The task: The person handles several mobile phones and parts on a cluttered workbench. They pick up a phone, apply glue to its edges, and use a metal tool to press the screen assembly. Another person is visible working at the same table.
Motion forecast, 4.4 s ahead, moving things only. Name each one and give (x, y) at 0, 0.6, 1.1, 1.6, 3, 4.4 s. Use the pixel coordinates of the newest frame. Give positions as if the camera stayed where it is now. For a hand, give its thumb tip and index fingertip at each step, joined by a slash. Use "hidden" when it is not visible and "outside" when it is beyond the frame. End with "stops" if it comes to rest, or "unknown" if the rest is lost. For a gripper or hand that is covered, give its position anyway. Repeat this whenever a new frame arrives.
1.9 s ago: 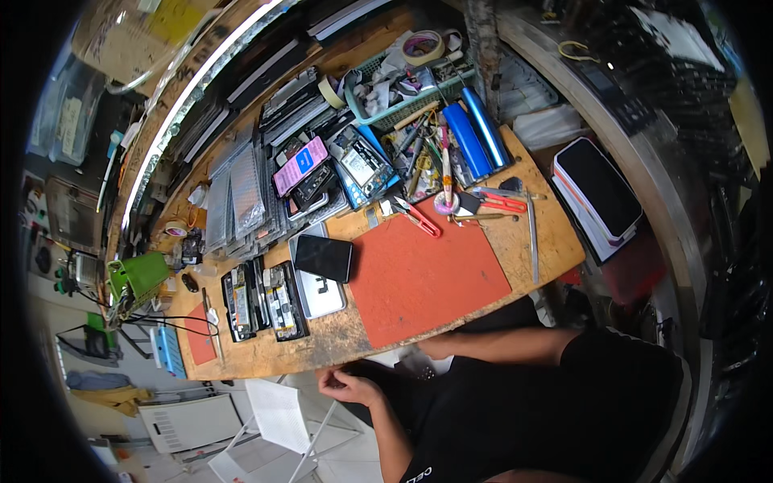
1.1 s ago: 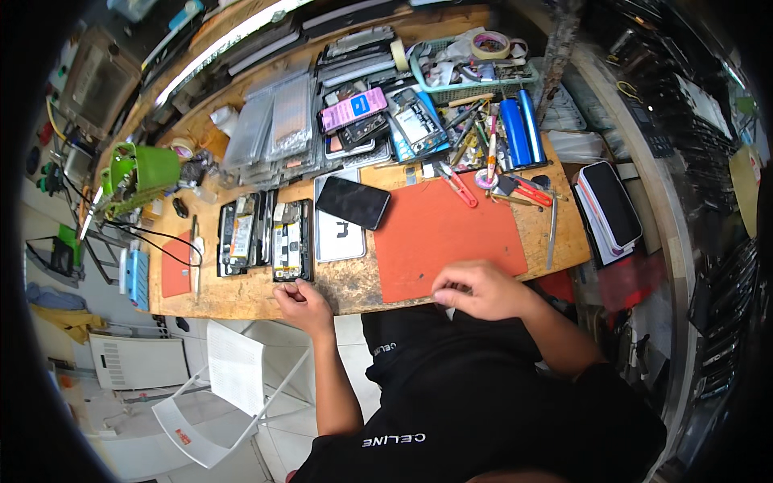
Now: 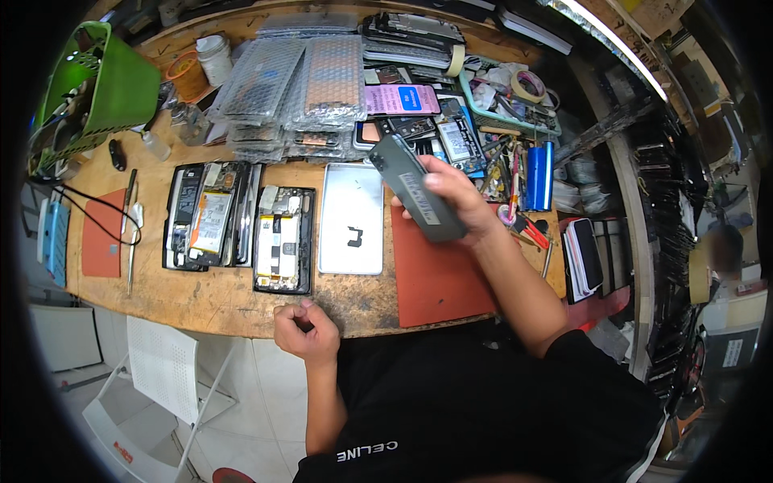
black smartphone with dark green back: (417, 187) (348, 206) (358, 208) stops
blue-backed phone screen: hidden hidden hidden hidden (401, 31) (465, 207)
left hand: (303, 299)/(303, 315) (292, 290)/(289, 301) (291, 290)/(289, 306) (298, 289)/(296, 304) (290, 290)/(288, 306) (284, 289)/(283, 304)
right hand: (428, 178)/(401, 164) (344, 230)/(351, 186) (437, 52)/(435, 35) (438, 47)/(433, 40) (433, 52)/(431, 44) (478, 211)/(483, 212)

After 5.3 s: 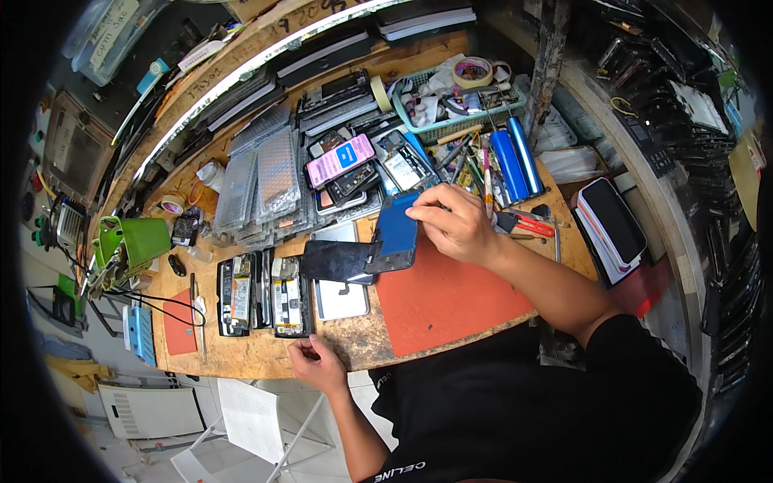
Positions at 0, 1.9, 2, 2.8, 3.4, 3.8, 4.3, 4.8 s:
blue-backed phone screen: (395, 232) (416, 232) stops
phone screen assembly with black-backed frame: hidden (333, 117) (336, 124) (370, 235) (291, 330) (255, 358) (249, 367) (249, 368)
left hand: (311, 336)/(312, 347) (320, 338)/(322, 349) (320, 339)/(322, 349) (358, 333)/(355, 337) (303, 377)/(302, 362) (265, 394)/(265, 382) (258, 399)/(257, 390) (255, 400)/(256, 391)
right hand: (421, 218)/(415, 214) (357, 112)/(354, 107) (365, 122)/(364, 116) (371, 246)/(382, 240) (295, 338)/(269, 335) (249, 372)/(252, 367) (240, 380)/(245, 374) (241, 379)/(246, 374)

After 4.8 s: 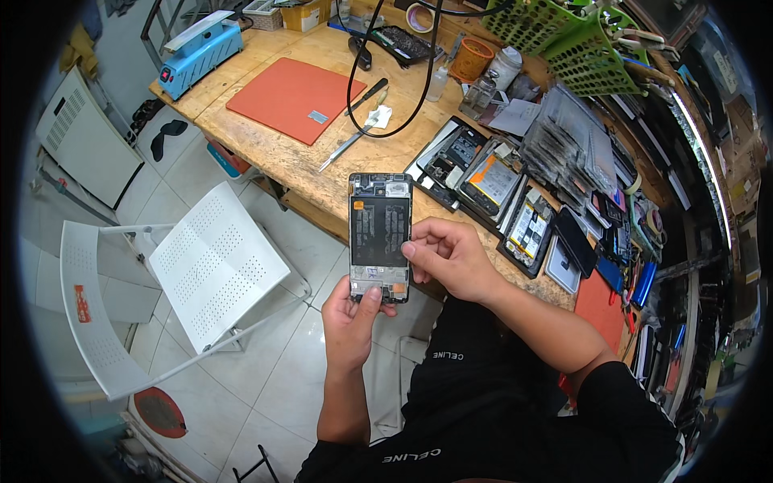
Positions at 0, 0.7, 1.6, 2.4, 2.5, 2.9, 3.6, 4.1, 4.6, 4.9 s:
phone screen assembly with black-backed frame: (380, 238) (383, 220) (287, 189) (183, 34) (185, 32) (192, 35) (191, 38) (191, 38) (191, 38) hidden
left hand: (376, 286)/(380, 275) (365, 275)/(371, 257) (273, 242)/(275, 233) (163, 47)/(173, 50) (164, 41)/(172, 45) (167, 41)/(163, 55) (169, 109)/(162, 86) (168, 107)/(160, 87) (162, 98)/(155, 81) (182, 97)/(169, 80)
right hand: (404, 249)/(400, 246) (402, 232)/(401, 232) (364, 241)/(361, 214) (325, 221)/(328, 168) (324, 222)/(327, 170) (323, 225)/(327, 171) (324, 221)/(327, 171) (325, 222)/(325, 169) (308, 226)/(312, 179) (298, 222)/(310, 177)

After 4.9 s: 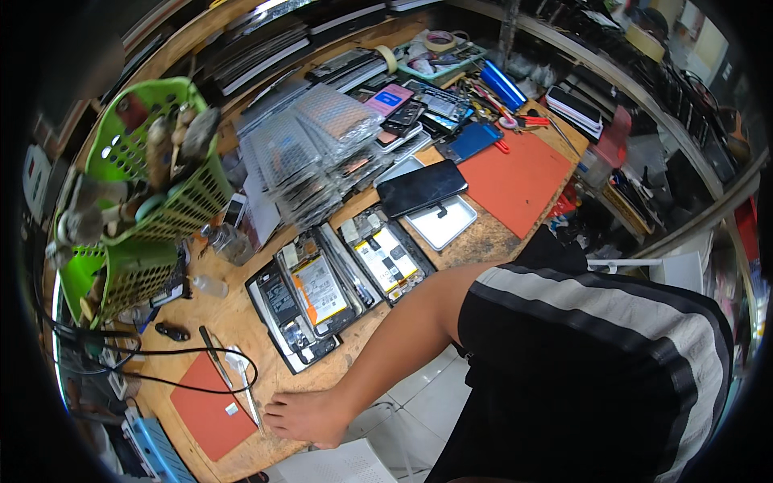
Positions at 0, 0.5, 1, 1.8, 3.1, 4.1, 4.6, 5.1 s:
blue-backed phone screen: (469, 142) (469, 142) (469, 142) (469, 142) (469, 142) (470, 141) (513, 147) (506, 164)
red thread snips: (501, 146) (501, 146) (501, 146) (501, 146) (501, 146) (501, 146) (521, 184) (495, 112)
small pink tape roll: (508, 122) (508, 122) (508, 122) (504, 106) hidden hidden hidden hidden
left hand: (197, 480)/outside (237, 467)/(222, 470) (251, 443)/(260, 431) (246, 438)/(261, 443) (167, 144)/(155, 154) (441, 283)/(434, 277) (482, 250)/(465, 240) (483, 201)/(475, 195)
right hand: (322, 443)/(284, 423) (311, 446)/(276, 426) (365, 419)/(350, 415) (510, 109)/(507, 112) (520, 194)/(520, 189) (489, 149)/(479, 126) (529, 129)/(519, 145) (523, 137)/(501, 138)

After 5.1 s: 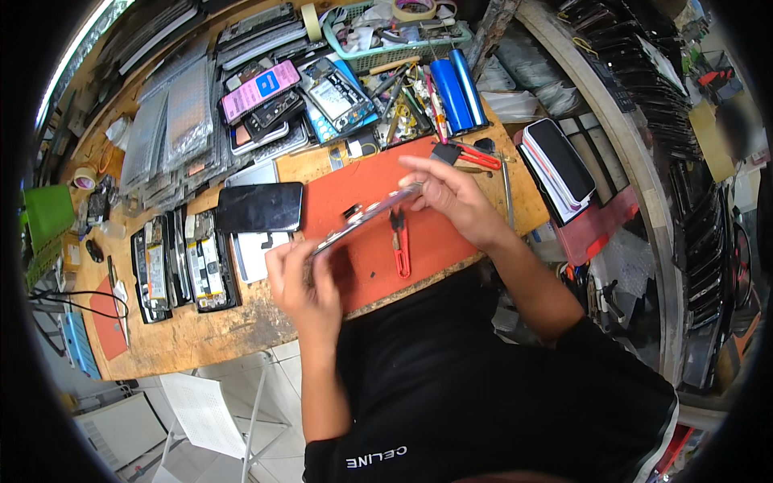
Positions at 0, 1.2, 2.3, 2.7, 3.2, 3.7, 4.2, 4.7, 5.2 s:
blue-backed phone screen: (366, 219) (372, 221) (162, 74) (169, 62) hidden hidden hidden hidden hidden
phone screen assembly with silver-backed frame: (256, 25) (256, 25) (256, 25) (256, 25) (256, 25) (254, 17) (339, 156) (348, 241) (354, 255)
left hand: (318, 250)/(308, 241) (335, 276)/(337, 268) (126, 95)/(133, 93) (131, 84)/(136, 81) (191, 51)/(194, 47) (254, 33)/(256, 26) (322, 185)/(321, 187) (310, 270)/(283, 241) (349, 275)/(324, 254)
right hand: (414, 188)/(402, 170) (386, 221)/(375, 211) (392, 231)/(395, 227) (392, 227)/(393, 225) (391, 230)/(393, 228) (389, 228)/(391, 226) (424, 210)/(395, 197) (410, 258)/(387, 241) (388, 301)/(380, 244)

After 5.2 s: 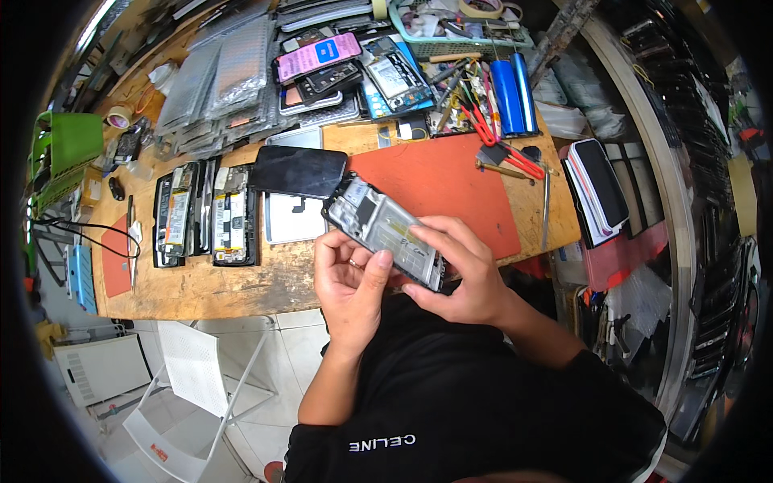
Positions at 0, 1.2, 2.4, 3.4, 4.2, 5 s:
phone screen assembly with silver-backed frame: (389, 234) (393, 243) (406, 241) (391, 241) stops
long flat metal tool: (546, 208) (546, 208) (548, 194) (491, 121) stops
left hand: (380, 254)/(358, 228) (310, 254)/(315, 229) (399, 245)/(399, 232) (367, 264)/(364, 262) (257, 148)/(254, 139) (329, 158)/(322, 158)
right hand: (412, 287)/(417, 228) (443, 259)/(430, 249) (546, 215)/(556, 213) (466, 208)/(479, 212) (434, 226)/(443, 218) (417, 265)/(430, 212)

